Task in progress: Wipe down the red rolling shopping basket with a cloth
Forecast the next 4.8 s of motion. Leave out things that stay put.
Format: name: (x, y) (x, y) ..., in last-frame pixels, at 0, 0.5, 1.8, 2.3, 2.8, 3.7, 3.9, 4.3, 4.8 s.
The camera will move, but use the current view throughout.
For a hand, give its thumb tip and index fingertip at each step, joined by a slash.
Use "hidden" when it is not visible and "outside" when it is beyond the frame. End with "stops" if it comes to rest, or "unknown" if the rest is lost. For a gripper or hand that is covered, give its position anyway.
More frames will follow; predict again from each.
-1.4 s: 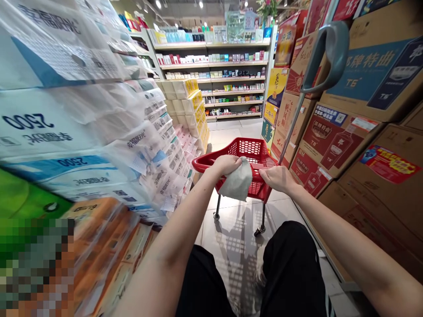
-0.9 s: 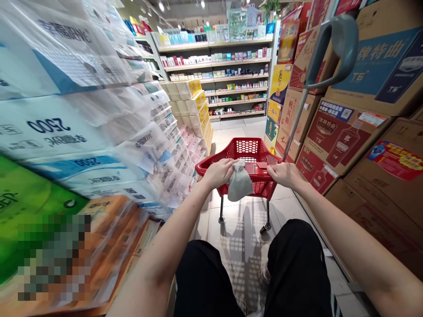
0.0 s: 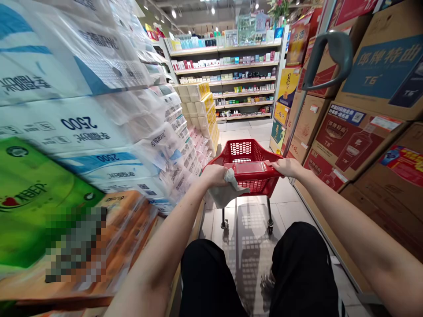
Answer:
light grey cloth: (227, 188) (230, 182) (243, 193) (236, 192) (246, 188) (231, 193) (236, 197) (245, 193) (239, 193)
left hand: (230, 183)/(226, 178) (235, 183)/(228, 178) (240, 183)/(234, 176) (244, 185)/(238, 183) (241, 180)/(244, 171) (233, 187)/(232, 179) (239, 185)/(234, 183) (244, 173)/(235, 182) (232, 172)/(235, 174)
right hand: (274, 166)/(277, 171) (265, 157)/(270, 167) (265, 159)/(271, 168) (264, 159)/(272, 168) (271, 152)/(276, 163) (274, 153)/(279, 161) (277, 152)/(281, 159) (255, 155)/(261, 165) (260, 156)/(265, 166)

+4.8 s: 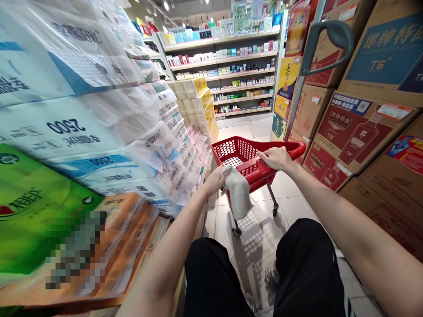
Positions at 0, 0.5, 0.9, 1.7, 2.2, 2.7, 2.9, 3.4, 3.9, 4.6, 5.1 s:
red rolling shopping basket: (249, 164) (250, 165) (247, 163) (249, 166) (249, 168) (243, 167) stops
light grey cloth: (238, 192) (240, 189) (248, 197) (235, 180) (225, 140) (248, 187) (252, 186) (254, 184) (262, 185) (271, 167) (267, 156)
left hand: (230, 171)/(234, 172) (234, 182)/(237, 170) (255, 182)/(250, 185) (239, 159)/(234, 170) (231, 149)/(225, 140) (248, 179)/(255, 181) (247, 178)/(255, 177) (251, 177)/(253, 179) (262, 184)/(262, 180) (273, 172)/(272, 167) (274, 166)/(274, 155)
right hand: (259, 152)/(264, 162) (265, 150)/(269, 161) (267, 151)/(272, 160) (270, 151)/(276, 162) (269, 152)/(275, 162) (272, 152)/(275, 161) (274, 151)/(277, 160) (271, 149)/(277, 148) (277, 149)/(276, 147) (279, 151)/(276, 148) (280, 149)/(279, 137)

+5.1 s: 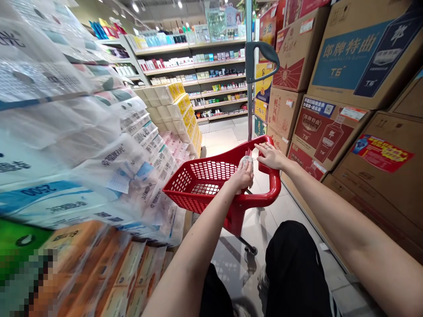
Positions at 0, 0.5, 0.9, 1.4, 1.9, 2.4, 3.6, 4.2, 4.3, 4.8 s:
light grey cloth: (246, 165) (247, 151) (247, 167) (246, 175) hidden hidden (256, 192) (255, 192) (245, 192) (208, 188)
left hand: (254, 174)/(253, 163) (255, 157)/(254, 146) (253, 174)/(252, 164) (248, 187)/(250, 173) unknown

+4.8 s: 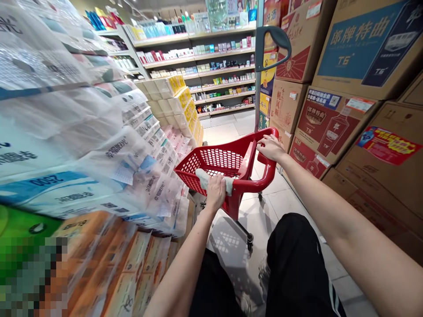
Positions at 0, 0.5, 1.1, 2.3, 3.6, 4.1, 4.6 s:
light grey cloth: (210, 180) (267, 205) (239, 192) hidden (247, 176) (248, 172) (230, 173)
left hand: (225, 181)/(228, 179) (256, 183)/(256, 183) (247, 189)/(244, 176) unknown

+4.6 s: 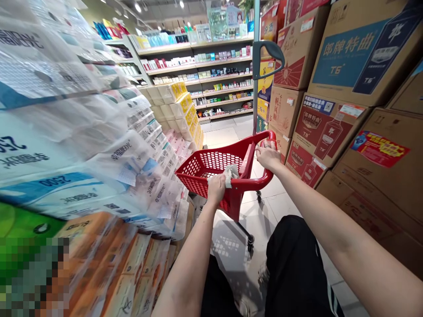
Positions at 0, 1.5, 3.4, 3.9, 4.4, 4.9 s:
light grey cloth: (229, 175) (248, 152) (217, 191) (216, 189) (215, 187) (228, 195)
left hand: (224, 176)/(227, 181) (253, 161)/(251, 152) (238, 195)/(227, 190) unknown

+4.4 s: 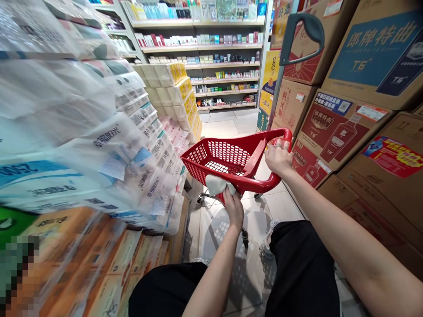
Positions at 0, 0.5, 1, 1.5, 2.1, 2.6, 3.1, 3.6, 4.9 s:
red rolling shopping basket: (230, 164) (231, 166) (235, 167) (239, 168) (240, 170) (242, 171) (242, 169) stops
light grey cloth: (217, 185) (231, 195) (234, 188) (246, 182) (245, 184) (214, 183) (224, 185) (251, 192) (220, 181)
left hand: (234, 194)/(230, 184) (241, 204)/(238, 191) (243, 197)/(236, 184) (258, 194)/(257, 181) (253, 194)/(253, 182) (223, 189)/(222, 182) (238, 190)/(235, 182) (258, 201)/(260, 191) (228, 191)/(228, 189)
right hand: (269, 149)/(270, 146) (270, 150)/(270, 150) (255, 166)/(260, 175) (264, 172)/(269, 177) (269, 172)/(275, 177) (271, 171)/(277, 177) (271, 172)/(276, 177) (272, 172)/(277, 177) (266, 172)/(271, 176)

